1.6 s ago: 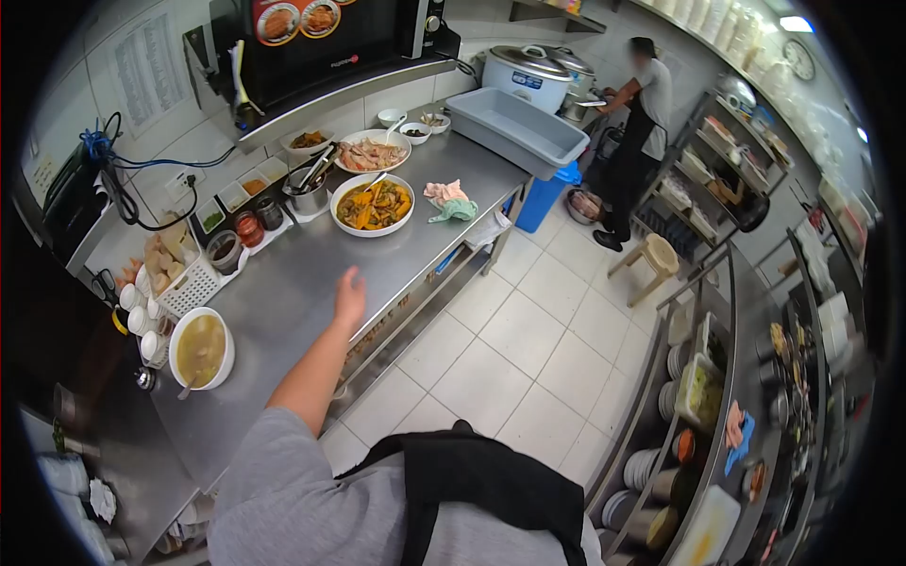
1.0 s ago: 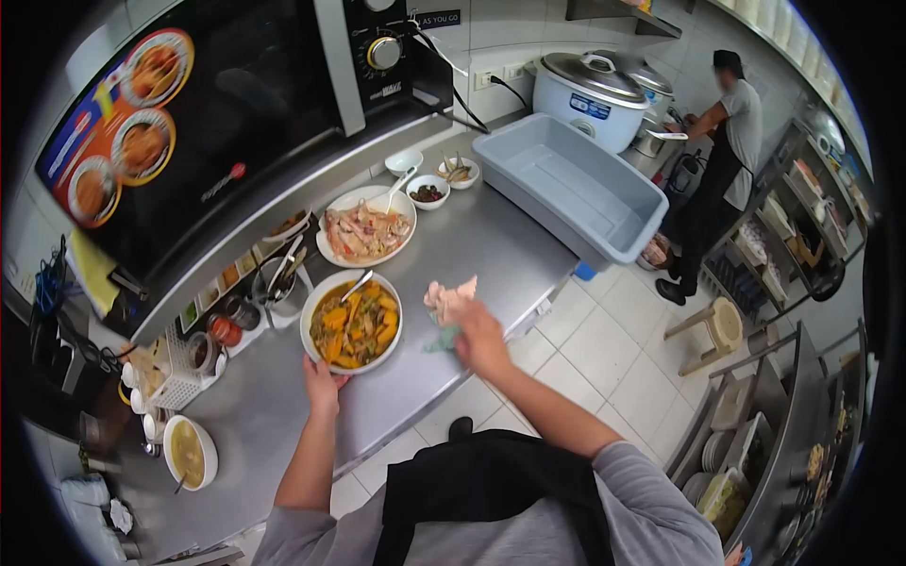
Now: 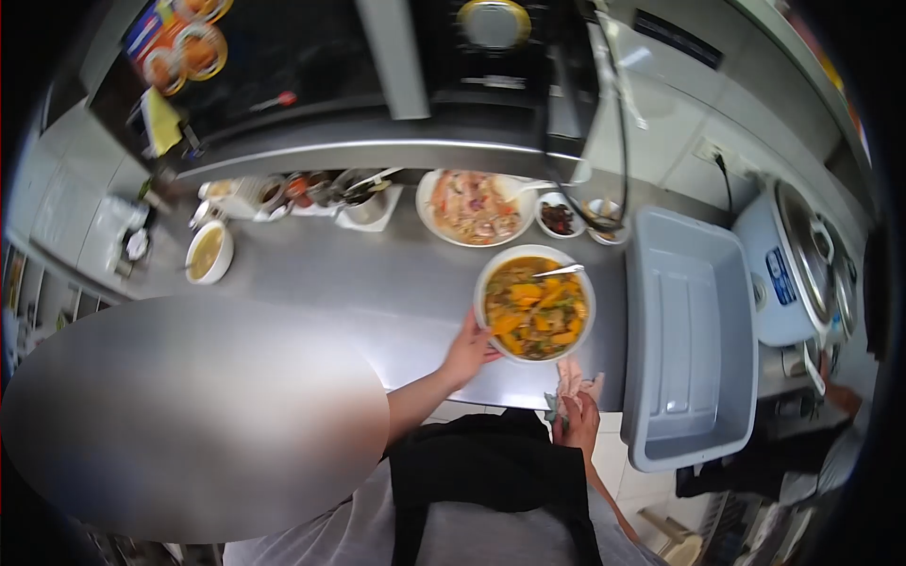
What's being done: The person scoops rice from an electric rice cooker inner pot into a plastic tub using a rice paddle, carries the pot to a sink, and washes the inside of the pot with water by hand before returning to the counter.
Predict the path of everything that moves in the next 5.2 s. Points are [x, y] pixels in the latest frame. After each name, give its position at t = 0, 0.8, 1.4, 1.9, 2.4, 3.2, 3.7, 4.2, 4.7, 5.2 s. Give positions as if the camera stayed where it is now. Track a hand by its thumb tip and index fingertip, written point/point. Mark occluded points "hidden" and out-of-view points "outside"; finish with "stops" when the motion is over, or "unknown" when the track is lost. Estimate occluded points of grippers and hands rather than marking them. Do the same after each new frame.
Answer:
white bowl of squash stew: [534, 304] [555, 304] stops
white bowl of soup: [210, 253] [210, 254] [218, 255] [265, 266] [354, 274] [395, 267] stops
pink cloth: [575, 385] [444, 266] [354, 270] [422, 322] [414, 442] [470, 456] hidden hidden hidden [511, 530]
green cloth: [553, 408] hidden hidden hidden [465, 397] [465, 397] [465, 397] [461, 393] [382, 459] [519, 521]
left hand: [487, 327]/[479, 307] [194, 279]/[197, 285] [201, 278]/[200, 269] [235, 288]/[237, 276] [316, 297]/[317, 278] [415, 411]/[442, 415] unknown
right hand: [559, 423]/[566, 399] [408, 265]/[424, 249] [326, 276]/[331, 267] [392, 331]/[392, 311] [403, 450]/[406, 440] [463, 462]/[467, 460] unknown

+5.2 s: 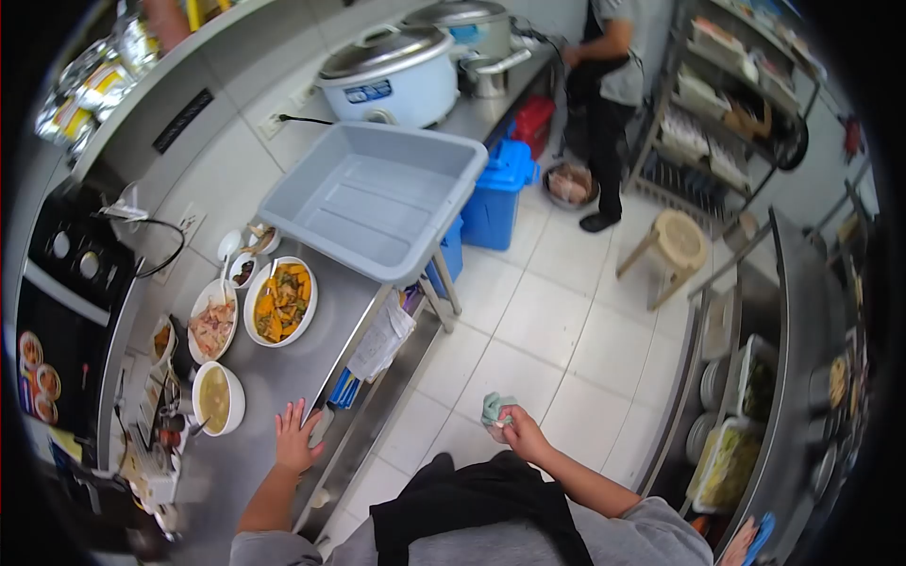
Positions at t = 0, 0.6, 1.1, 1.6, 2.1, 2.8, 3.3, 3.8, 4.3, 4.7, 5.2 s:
pink cloth: [503, 419] [592, 228] [535, 139] [440, 134] [434, 139] stops
green cloth: [494, 408] [566, 246] [520, 119] [455, 138] [456, 147] stops
large steel lid with white handle: [385, 52] [385, 52] [385, 52] [385, 52] [385, 52] [385, 52] [386, 54] [427, 4] [438, 16] [432, 11] [432, 11]
steel lid with dark handle: [456, 13] [456, 13] [456, 13] [456, 13] [447, 16] [451, 15] [479, 9] stops
white rice paddle: [503, 62] [503, 62] [503, 62] [480, 65] [495, 67] [495, 67] [495, 67] [495, 67] [495, 67] [495, 67] [485, 47]
metal rice cooker inner pot: hidden [403, 76] [403, 76] [403, 76] [403, 76] [403, 76] [403, 76] [403, 76] [403, 76] [403, 76] [392, 59]
left hand: [325, 445]/[321, 418] [540, 236]/[545, 213] [518, 90]/[509, 84] [461, 99]/[446, 100] [455, 83]/[433, 79] [461, 78]/[442, 73] [450, 86]/[430, 80] [450, 118]/[428, 115] [446, 91]/[425, 84] [421, 65]/[402, 54] [422, 66]/[402, 64]
right hand: [502, 425]/[500, 415] [581, 175]/[568, 202] [535, 109]/[522, 92] [482, 37]/[479, 37] outside outside [381, 30]/[363, 29] outside outside [449, 4]/[448, 3] [508, 36]/[497, 35]

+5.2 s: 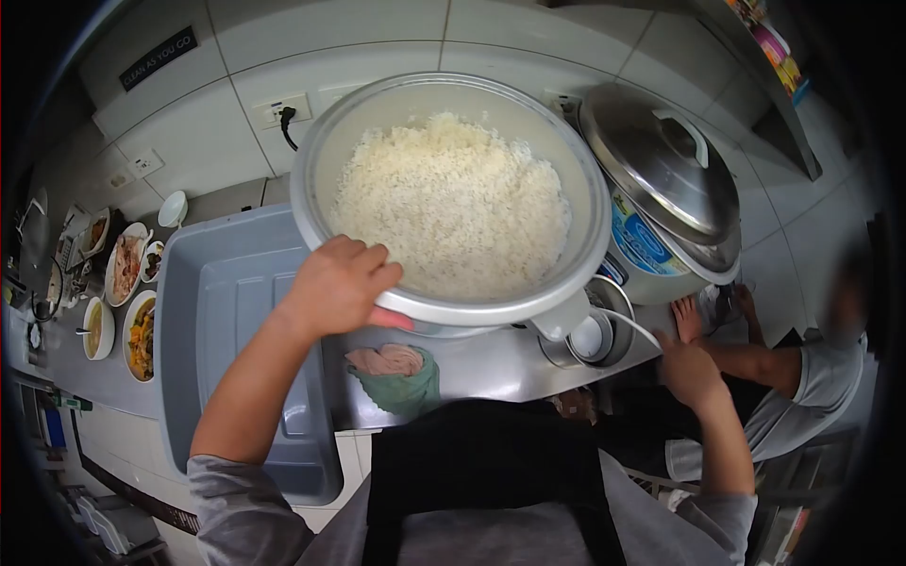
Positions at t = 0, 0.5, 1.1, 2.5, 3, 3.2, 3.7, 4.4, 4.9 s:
white rice paddle: [623, 323] [542, 128] [451, 112] [592, 176] [553, 226] [531, 227] [551, 173] [558, 181] [338, 244]
metal rice cooker inner pot: [450, 200] [421, 194] [401, 184] [397, 194] [400, 193] [418, 190] [435, 188] [444, 196] [444, 196]
curved slab of cooked rice: hidden hidden hidden hidden [490, 194] [434, 198] [489, 204] [484, 136] [222, 217]
slab of rice with browned crust: hidden hidden hidden [448, 191] [410, 197] stops
left hand: [406, 329]/[391, 277] [352, 193]/[323, 146] [327, 200]/[316, 137] [304, 201]/[288, 152] [305, 202]/[294, 153] [306, 202]/[299, 155] [308, 198]/[315, 162] [480, 221]/[474, 155] [192, 351]/[169, 279]
right hand: [665, 361]/[660, 334] [537, 131]/[538, 121] [436, 118]/[440, 114] [558, 197]/[572, 184] [533, 240]/[554, 226] [520, 243]/[535, 219] [536, 173]/[552, 180] [519, 166]/[527, 179] [259, 243]/[279, 249]

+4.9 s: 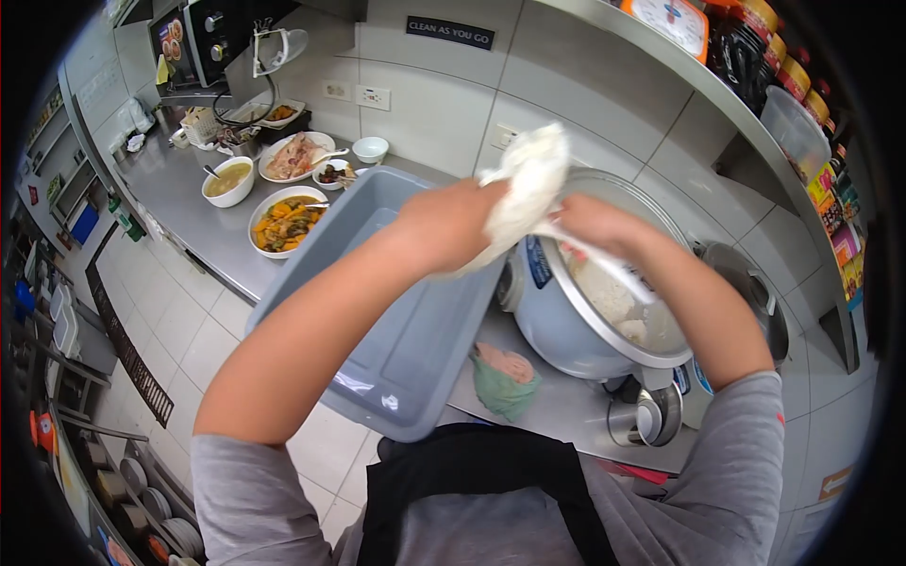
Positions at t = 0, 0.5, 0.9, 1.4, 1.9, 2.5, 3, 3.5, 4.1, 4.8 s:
white rice paddle: [587, 252] [447, 316] [611, 207] [641, 245] [626, 234] [634, 261] [644, 254] [631, 263] [638, 276] [661, 215]
curved slab of cooked rice: [524, 187] [410, 303] [439, 287] stops
slab of rice with browned crust: [595, 257] [595, 257] [595, 257] [595, 257] [595, 257] [576, 273] [589, 262] [589, 262] [581, 281] [554, 200]
left hand: [482, 242]/[497, 191] [394, 341]/[388, 303] [439, 307]/[434, 283] [426, 301]/[431, 273] [555, 248]/[546, 209] [552, 247]/[545, 209] [551, 249]/[544, 211] [551, 250]/[548, 212] [571, 272]/[571, 246] [542, 206]/[544, 168]
right hand: [550, 219]/[547, 231] [451, 320]/[456, 322] [619, 218]/[629, 219] [635, 242]/[644, 241] [613, 235]/[619, 231] [601, 276]/[602, 274] [635, 251]/[646, 250] [617, 261]/[629, 265] [602, 282]/[601, 280] [613, 206]/[614, 208]

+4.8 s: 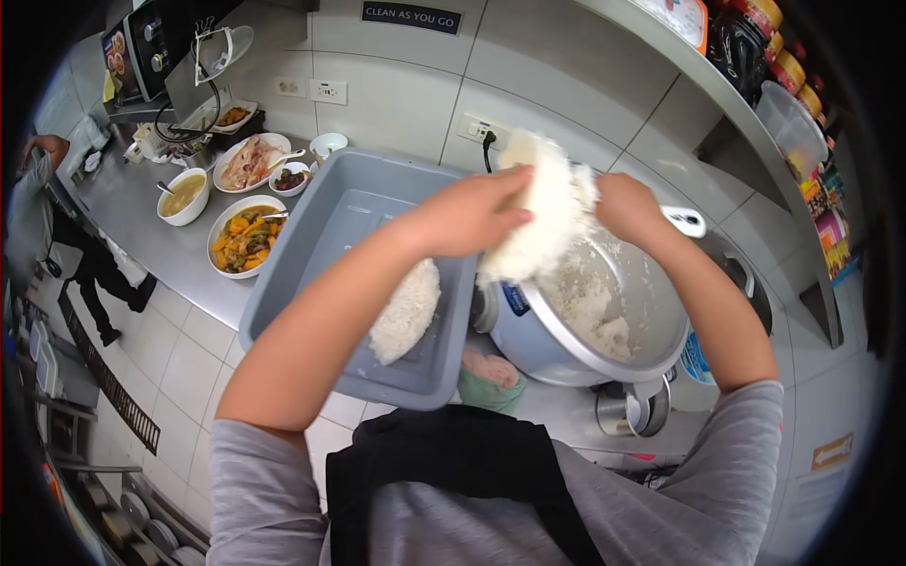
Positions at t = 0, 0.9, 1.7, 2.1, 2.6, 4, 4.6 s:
white rice paddle: [651, 216] [620, 221] [590, 230] [605, 264] [634, 246] [605, 289] [624, 287]
metal rice cooker inner pot: [602, 294] [602, 294] [589, 272] [588, 270] [585, 271] [590, 272] [581, 276]
slab of rice with browned crust: [535, 207] [353, 306] stops
left hand: [525, 220]/[525, 172] [366, 278]/[368, 249] [522, 226]/[508, 194] [523, 230]/[515, 191] [522, 230]/[511, 192] [520, 228]/[514, 194] [568, 308]/[563, 290]
right hand: [599, 208]/[600, 208] [623, 223]/[625, 206] [593, 249]/[602, 239] [604, 275]/[620, 274] [630, 266]/[631, 244] [616, 300]/[618, 269] [631, 305]/[623, 278]

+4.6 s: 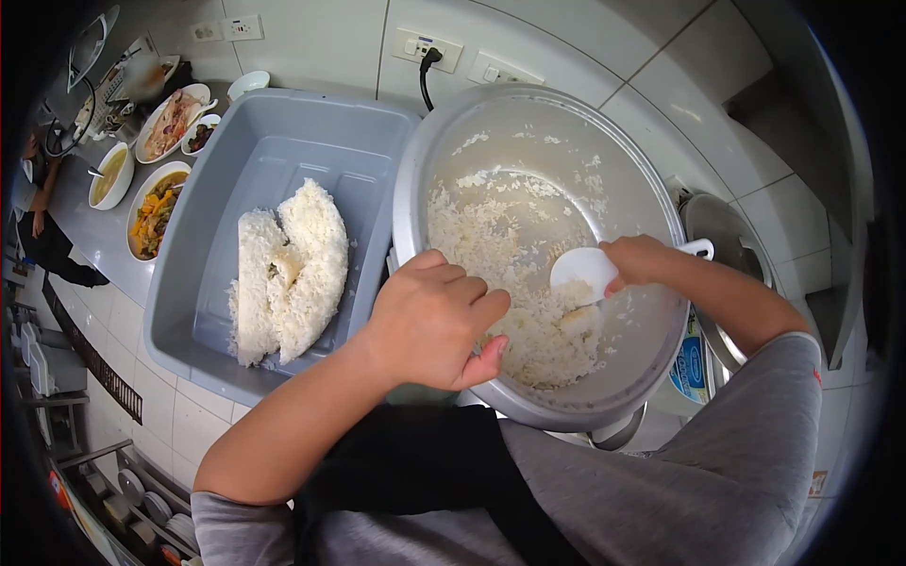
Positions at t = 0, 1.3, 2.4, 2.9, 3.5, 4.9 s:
white rice paddle: [606, 269] [634, 237] [759, 120] outside [383, 18] outside
metal rice cooker inner pot: [542, 256] [557, 254] [473, 230] [127, 226] [256, 72] [274, 48]
left hand: [489, 344]/[486, 312] [440, 261]/[401, 228] [49, 210]/[73, 158] [36, 240]/[42, 224] [145, 109]/[146, 121] [188, 85]/[188, 97]
right hand: [612, 297]/[607, 256] [644, 258]/[650, 238] [762, 149]/[749, 158] [341, 31]/[387, 29] [387, 51]/[415, 38] outside

